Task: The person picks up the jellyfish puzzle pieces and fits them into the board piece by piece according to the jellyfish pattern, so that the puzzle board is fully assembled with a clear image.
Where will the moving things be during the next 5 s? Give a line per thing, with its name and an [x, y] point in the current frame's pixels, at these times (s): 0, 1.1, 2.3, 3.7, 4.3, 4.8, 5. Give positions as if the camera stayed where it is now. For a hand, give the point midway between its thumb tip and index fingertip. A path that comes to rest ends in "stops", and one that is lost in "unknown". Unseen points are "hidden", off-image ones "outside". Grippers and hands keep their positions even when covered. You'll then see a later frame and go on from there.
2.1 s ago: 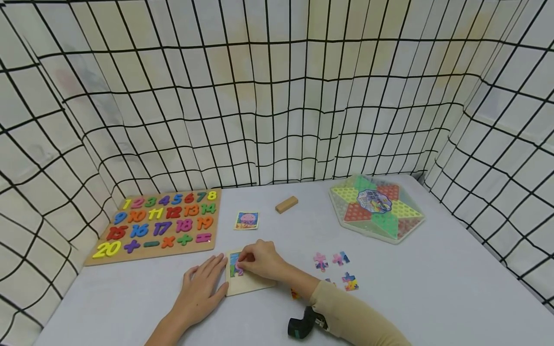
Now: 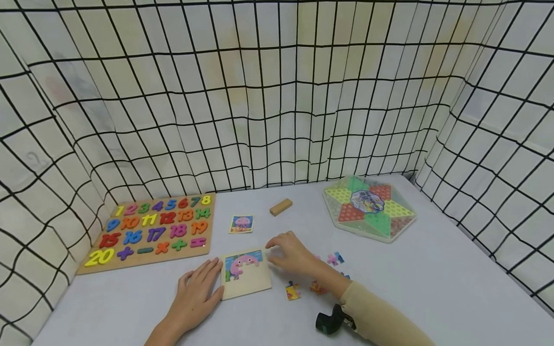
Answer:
pink tentacle jigsaw piece: [315, 262] [315, 262] [316, 259] [270, 262] [250, 270] [245, 272] [244, 273]
right hand: [258, 253] [292, 257] [302, 252] [258, 250] [239, 258] [234, 259] [235, 260]

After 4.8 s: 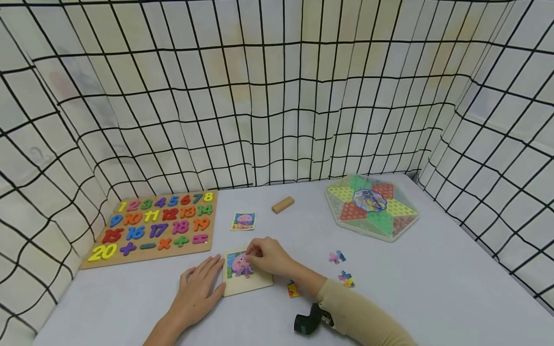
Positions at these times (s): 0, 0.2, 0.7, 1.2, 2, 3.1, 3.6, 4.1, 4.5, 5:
right hand: [236, 256] [237, 257] [236, 259] [236, 260] [250, 253] [299, 241] [314, 245] [321, 253] stops

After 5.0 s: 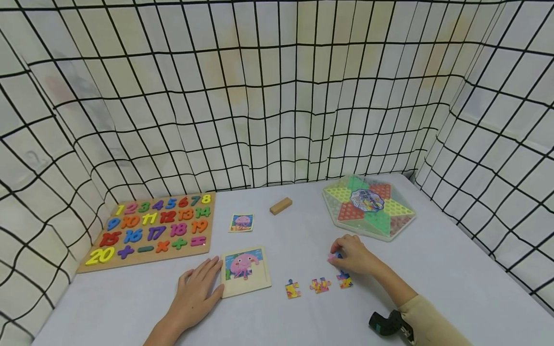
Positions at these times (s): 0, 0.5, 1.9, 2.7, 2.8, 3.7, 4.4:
pink and blue jigsaw piece: [336, 256] [334, 254] [292, 258] [268, 262] [265, 262] [255, 266] [257, 268]
right hand: [320, 257] [319, 254] [280, 251] [257, 255] [254, 255] [242, 258] [244, 261]

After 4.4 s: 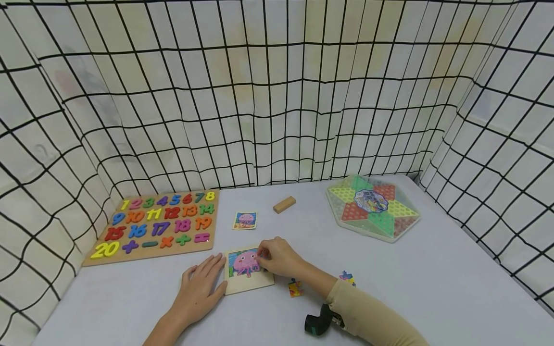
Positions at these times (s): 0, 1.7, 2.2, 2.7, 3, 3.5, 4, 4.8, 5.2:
right hand: [247, 258] [247, 266] [247, 265] [248, 263] [248, 263] [258, 263] [269, 272] [280, 285] [282, 285]

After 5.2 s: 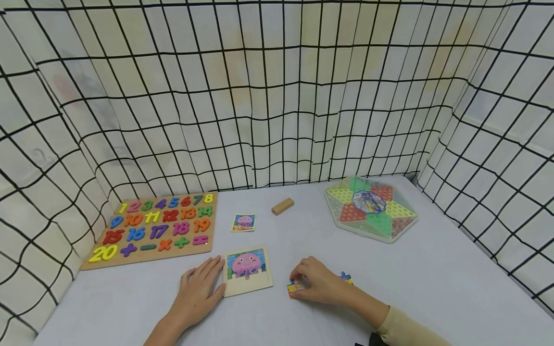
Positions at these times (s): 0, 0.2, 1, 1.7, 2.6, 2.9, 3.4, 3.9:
yellow corner jigsaw piece with blue tab: [294, 289] [294, 289] [294, 289] [278, 279] [247, 277] [241, 278] [235, 281] [234, 283]
right hand: [281, 287] [281, 287] [282, 279] [267, 269] [236, 268] [230, 269] [224, 272] [223, 273]

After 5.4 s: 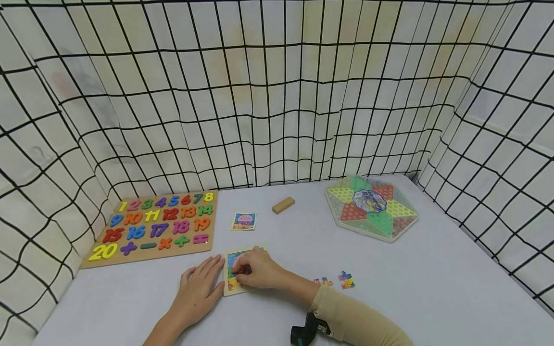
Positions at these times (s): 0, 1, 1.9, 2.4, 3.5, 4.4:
right hand: [225, 276] [229, 273] [228, 273] [225, 277] [235, 269] [240, 266]

